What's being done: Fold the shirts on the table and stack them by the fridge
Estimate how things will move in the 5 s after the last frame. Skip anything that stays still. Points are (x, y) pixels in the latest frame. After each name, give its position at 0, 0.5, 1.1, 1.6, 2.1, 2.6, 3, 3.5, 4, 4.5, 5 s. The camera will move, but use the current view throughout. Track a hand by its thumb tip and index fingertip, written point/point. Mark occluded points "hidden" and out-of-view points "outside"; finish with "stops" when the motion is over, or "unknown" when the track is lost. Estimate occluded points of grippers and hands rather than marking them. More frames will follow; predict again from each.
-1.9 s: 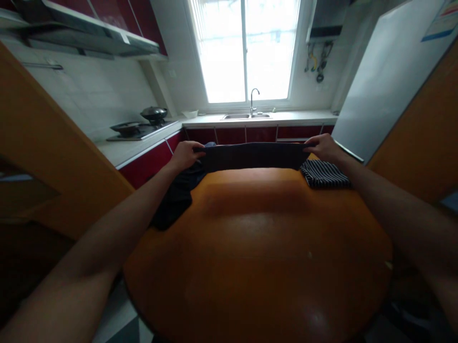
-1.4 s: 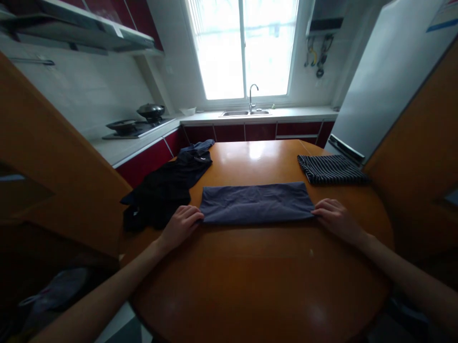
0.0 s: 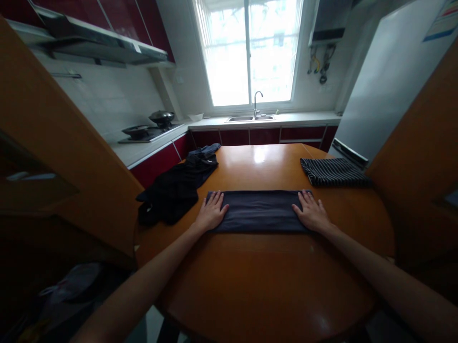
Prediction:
gray-blue shirt: (258, 212) (260, 211) (259, 212) (249, 211) (246, 207) (230, 202) (227, 209) stops
left hand: (227, 205)/(224, 194) (267, 202)/(265, 192) (279, 205)/(275, 194) (283, 184)/(269, 172) (259, 187)/(253, 159) (224, 186)/(212, 160) (219, 208)/(209, 184) (216, 205)/(206, 184) (211, 216)/(211, 195) (241, 207)/(243, 196) (241, 207)/(243, 196)
right hand: (293, 205)/(298, 194) (302, 194)/(307, 191) (298, 194)/(301, 193) (272, 179)/(275, 178) (278, 166)/(276, 168) (256, 220)/(252, 200) (258, 223)/(243, 210) (255, 224)/(238, 213) (254, 223)/(238, 213) (253, 220)/(240, 210) (253, 219)/(240, 207)

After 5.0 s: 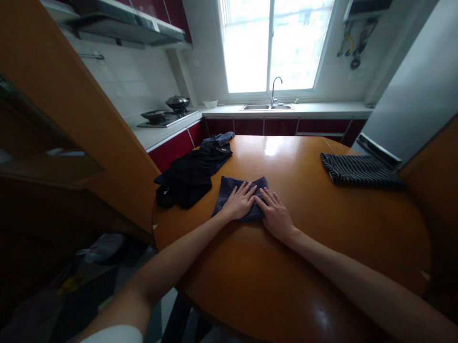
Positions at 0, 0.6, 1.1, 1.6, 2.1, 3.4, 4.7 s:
gray-blue shirt: (241, 199) (242, 200) (246, 201) (245, 202) (247, 203) (242, 200) (274, 212)
left hand: (255, 198)/(257, 188) (255, 198)/(256, 187) (253, 198)/(256, 187) (253, 198)/(255, 188) (242, 190)/(241, 179) (272, 220)/(280, 210) (287, 244)/(296, 227)
right hand: (267, 212)/(254, 198) (269, 217)/(258, 200) (260, 173)/(256, 175) (261, 180)/(261, 179) (254, 194)/(260, 183) (265, 184)/(262, 184) (292, 199)/(290, 188)

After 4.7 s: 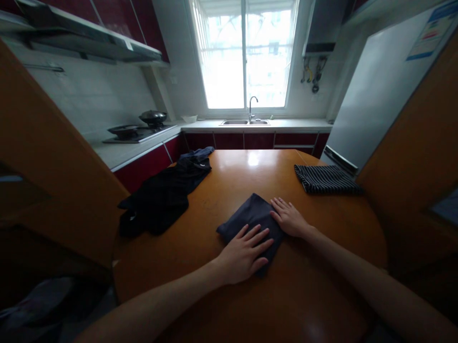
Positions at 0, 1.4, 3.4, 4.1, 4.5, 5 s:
gray-blue shirt: (254, 227) (257, 232) (327, 171) (323, 174) stops
left hand: (267, 260)/(275, 241) (222, 248)/(222, 241) (316, 176)/(303, 162) (315, 180)/(303, 166) (317, 167)/(315, 161) (311, 168)/(302, 163)
right hand: (271, 211)/(269, 200) (275, 213)/(270, 211) (342, 168)/(339, 166) (333, 168)/(340, 169) (328, 163)/(328, 159) (328, 167)/(333, 165)

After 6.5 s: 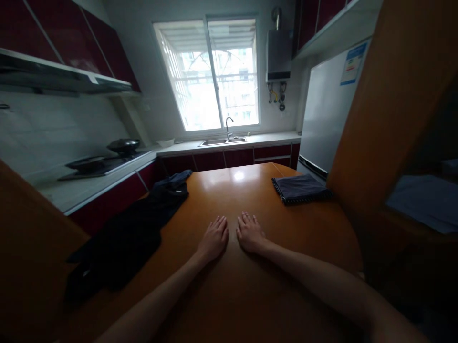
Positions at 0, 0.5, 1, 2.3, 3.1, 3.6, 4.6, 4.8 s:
black polo shirt: (136, 232) (136, 232) (136, 232) (136, 232) (148, 226) (169, 224) (197, 232) (199, 234)
left hand: (228, 229)/(229, 220) (229, 235)/(232, 223) (230, 237)/(232, 226) (224, 234)/(227, 228) (164, 236)/(165, 224) (198, 234)/(207, 225) (188, 232)/(184, 226) (195, 232)/(197, 227)
right hand: (237, 230)/(238, 218) (230, 235)/(230, 223) (235, 236)/(234, 225) (237, 234)/(236, 224) (239, 232)/(238, 223) (239, 232)/(238, 223) (228, 238)/(223, 230) (222, 248)/(220, 248)

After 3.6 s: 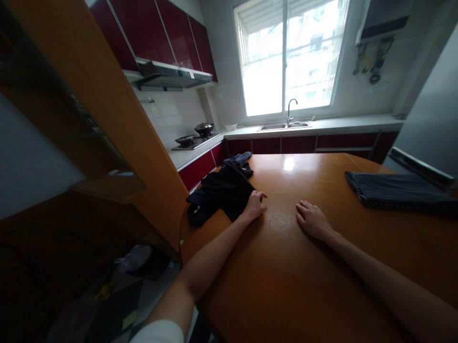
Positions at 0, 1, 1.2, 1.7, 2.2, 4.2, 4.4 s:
black polo shirt: (233, 191) (252, 203) (255, 205) (295, 239) (316, 256) (324, 235) (321, 234)
navy blue shirt: (203, 198) (203, 198) (203, 198) (203, 198) (203, 198) hidden (211, 184)
left hand: (259, 204)/(267, 199) (251, 200)/(247, 195) (257, 201)/(257, 198) (304, 245)/(310, 239) (257, 194)/(260, 189) unknown
right hand: (297, 214)/(296, 206) (289, 215)/(284, 207) (283, 222)/(280, 221) (316, 195)/(313, 203) (303, 214)/(297, 212) (342, 205)/(342, 210) (336, 201)/(332, 201)

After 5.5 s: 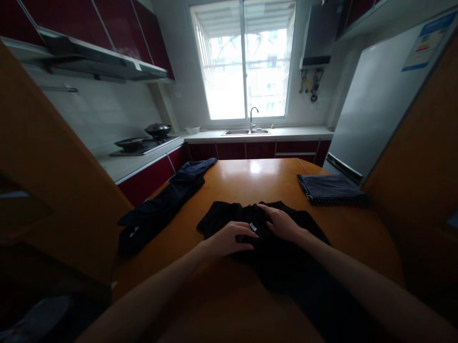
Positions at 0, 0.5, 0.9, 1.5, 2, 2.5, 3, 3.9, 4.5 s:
black polo shirt: (286, 248) (289, 250) (280, 249) (259, 201) (254, 177) (261, 195) (261, 197) (254, 211) (249, 218)
left hand: (254, 249)/(259, 236) (241, 250)/(258, 235) (239, 231)/(245, 230) (239, 184)/(242, 183) (258, 196)/(266, 193) (241, 217)/(248, 209) (245, 205)/(249, 199) (234, 212)/(232, 197) (216, 208)/(215, 197)
right hand: (268, 222)/(257, 206) (255, 257)/(246, 255) (302, 273)/(297, 245) (265, 213)/(261, 211) (274, 180)/(269, 184) (277, 229)/(277, 215) (284, 241)/(281, 215) (276, 260)/(267, 260) (284, 217)/(282, 214)

